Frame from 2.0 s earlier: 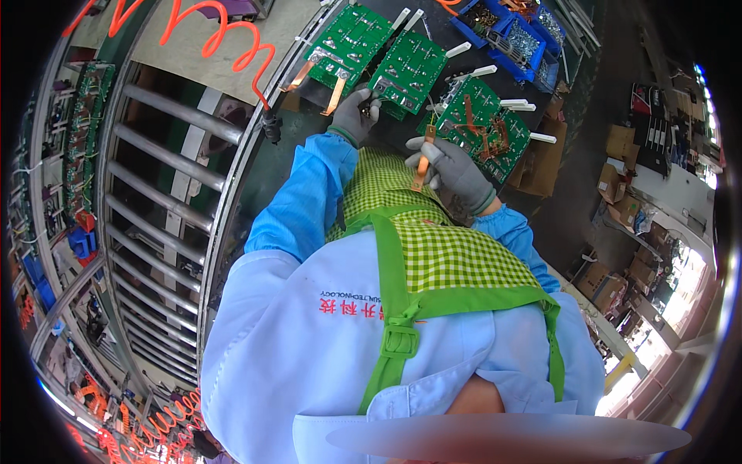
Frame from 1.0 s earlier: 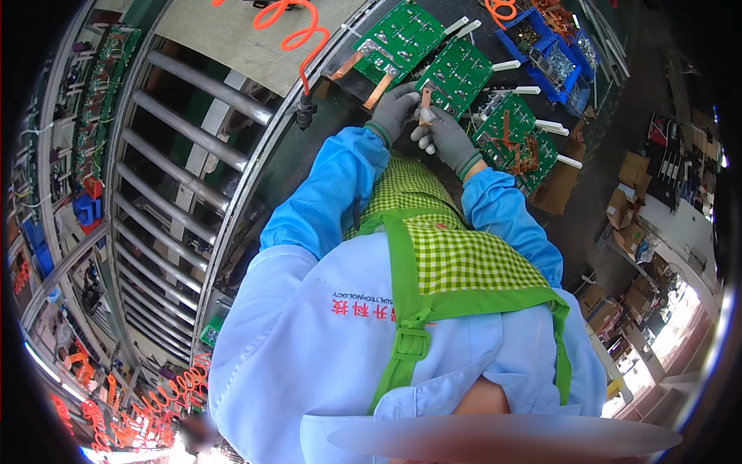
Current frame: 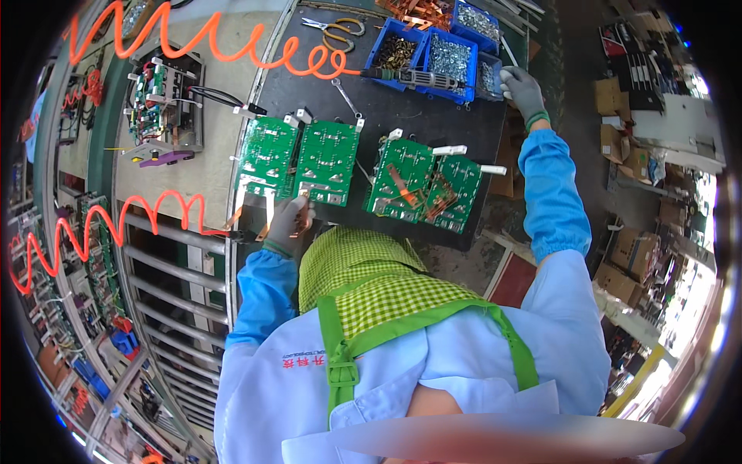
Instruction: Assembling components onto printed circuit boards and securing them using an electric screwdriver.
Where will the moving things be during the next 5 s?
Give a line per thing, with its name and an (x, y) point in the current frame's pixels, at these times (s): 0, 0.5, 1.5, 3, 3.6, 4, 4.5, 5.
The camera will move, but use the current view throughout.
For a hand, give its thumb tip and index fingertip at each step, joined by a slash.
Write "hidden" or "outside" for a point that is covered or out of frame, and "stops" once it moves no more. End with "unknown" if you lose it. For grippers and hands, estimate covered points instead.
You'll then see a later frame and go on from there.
bent copper strip: (301, 213) (297, 231) (301, 223) (300, 222) (302, 220) (302, 214) (316, 202) (319, 203)
left hand: (301, 198)/(306, 204) (293, 210)/(298, 213) (295, 208)/(301, 209) (295, 208)/(302, 206) (297, 201)/(303, 204) (302, 201)/(308, 203) (314, 191)/(321, 191) (316, 188)/(322, 191)
right hand: (502, 73)/(498, 72) (477, 76)/(476, 73) (483, 71)/(482, 69) (485, 75)/(486, 75) (489, 71)/(492, 70) (381, 153)/(376, 143) (318, 192)/(313, 188) (315, 185)/(309, 181)

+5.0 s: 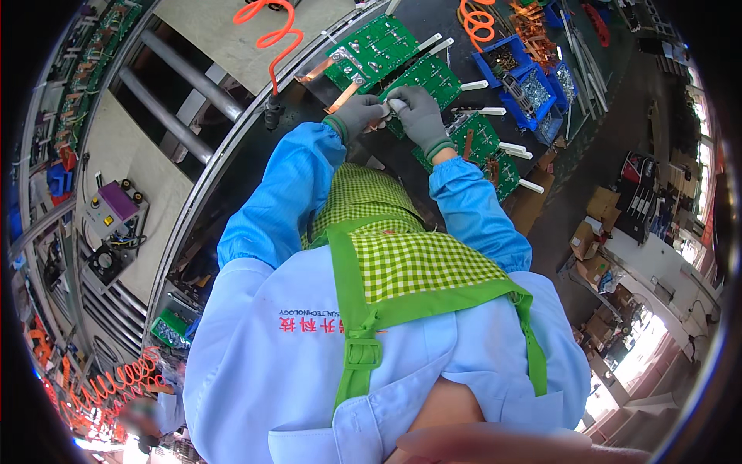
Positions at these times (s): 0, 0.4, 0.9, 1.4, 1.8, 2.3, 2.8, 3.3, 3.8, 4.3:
bent copper strip: hidden hidden hidden hidden hidden hidden hidden hidden (500, 184) (427, 167)
left hand: (388, 108)/(388, 114) (390, 109)/(389, 114) (389, 112)/(389, 117) (388, 113)/(390, 116) (390, 111)/(391, 116) (388, 111)/(388, 112) (383, 108)/(386, 109) (368, 153)/(378, 152) (399, 146)/(402, 146) (410, 131)/(410, 130)
right hand: (396, 103)/(392, 97) (395, 102)/(393, 95) (393, 106)/(394, 99) (391, 104)/(397, 98) (391, 104)/(399, 100) (399, 110)/(397, 102) (393, 113)/(397, 102) (465, 159)/(471, 151) (513, 152)/(516, 148) (433, 149)/(426, 143)

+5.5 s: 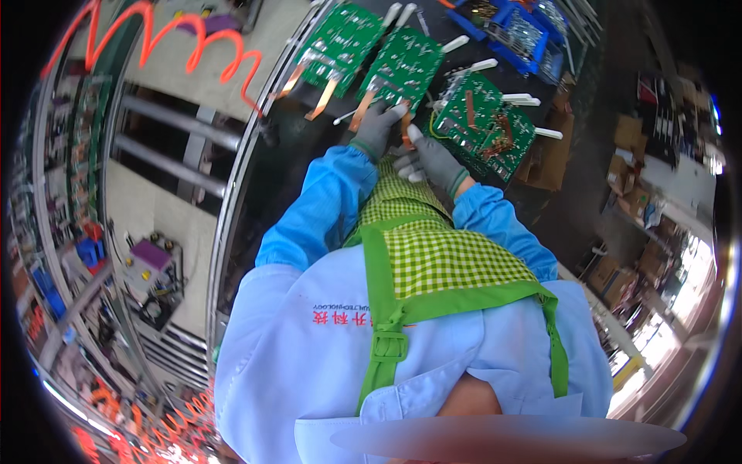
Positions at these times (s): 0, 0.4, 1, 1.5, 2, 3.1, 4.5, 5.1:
bent copper strip: (406, 128) (392, 136) (382, 148) (385, 142) (383, 141) (392, 128) (397, 122) (398, 124)
left hand: (400, 109)/(402, 106) (387, 112)/(391, 114) (372, 127)/(375, 129) (378, 126)/(382, 130) (383, 124)/(386, 126) (397, 110)/(402, 112) stops
right hand: (409, 130)/(400, 154) (577, 71)/(560, 67) (531, 65)/(530, 56) (527, 47)/(523, 39) (523, 43)/(523, 39) (400, 97)/(400, 89) (403, 106)/(404, 99) (403, 107)/(407, 93)

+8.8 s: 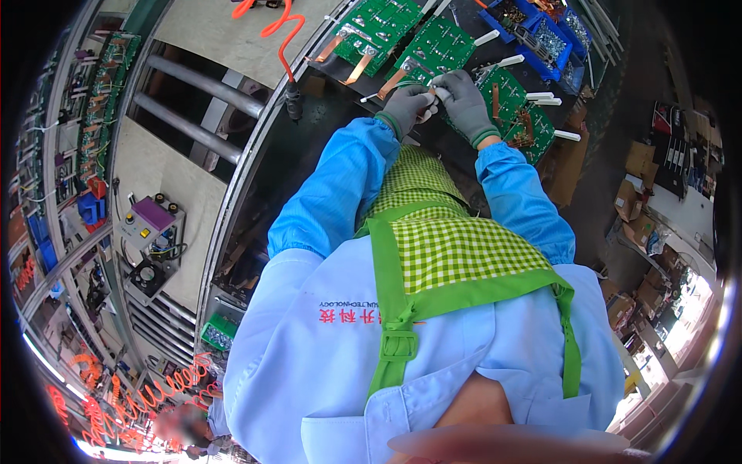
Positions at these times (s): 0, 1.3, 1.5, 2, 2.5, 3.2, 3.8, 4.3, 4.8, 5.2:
bent copper strip: (495, 101) (495, 101) (495, 101) (495, 101) (496, 102) (493, 149) (465, 127) (463, 127) (459, 124) (455, 124)
left hand: (430, 94)/(434, 95) (434, 95)/(435, 95) (433, 95)/(436, 92) (399, 106)/(409, 110) (433, 139)/(436, 135) (438, 110)/(443, 111) (452, 120)/(461, 119) (458, 122)/(464, 120) (456, 120)/(460, 119) (456, 122)/(458, 124)
right hand: (438, 88)/(438, 82) (432, 85)/(441, 83) (433, 88)/(443, 78) (529, 117)/(536, 108) (501, 125)/(503, 114) (507, 174)/(505, 166) (468, 155)/(469, 147) (466, 155)/(466, 149) (461, 154)/(465, 149) (468, 156)/(466, 143)

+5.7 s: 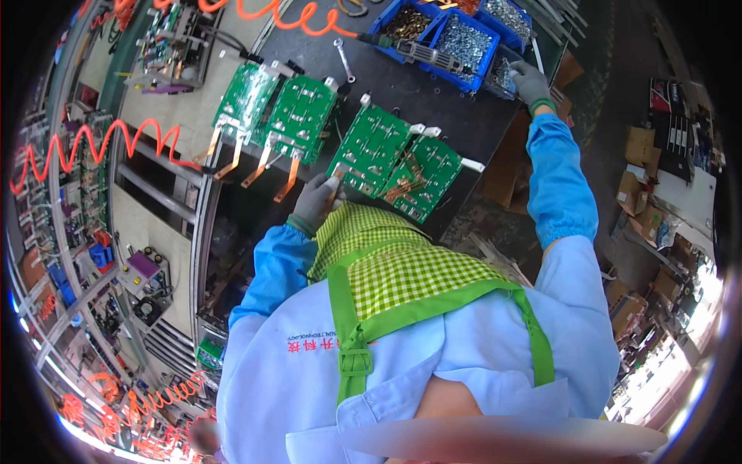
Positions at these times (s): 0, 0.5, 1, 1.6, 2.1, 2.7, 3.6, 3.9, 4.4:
bent copper strip: (335, 186) (322, 194) (325, 198) (328, 197) (327, 195) (341, 186) (342, 187) (336, 177) (340, 182)
left hand: (333, 179)/(338, 183) (325, 185)/(331, 184) (327, 185)/(332, 184) (329, 185)/(336, 184) (332, 182)/(338, 180) (342, 177)/(348, 177) (342, 174)/(347, 177) (338, 169)/(343, 172) (343, 170)/(349, 171)
right hand: (507, 72)/(508, 65) (488, 75)/(490, 70) (490, 77)/(489, 70) (495, 73)/(496, 69) (466, 58)/(461, 56) (471, 55)/(470, 55) (475, 43)/(477, 38) (361, 169)/(357, 160) (351, 174)/(346, 168)

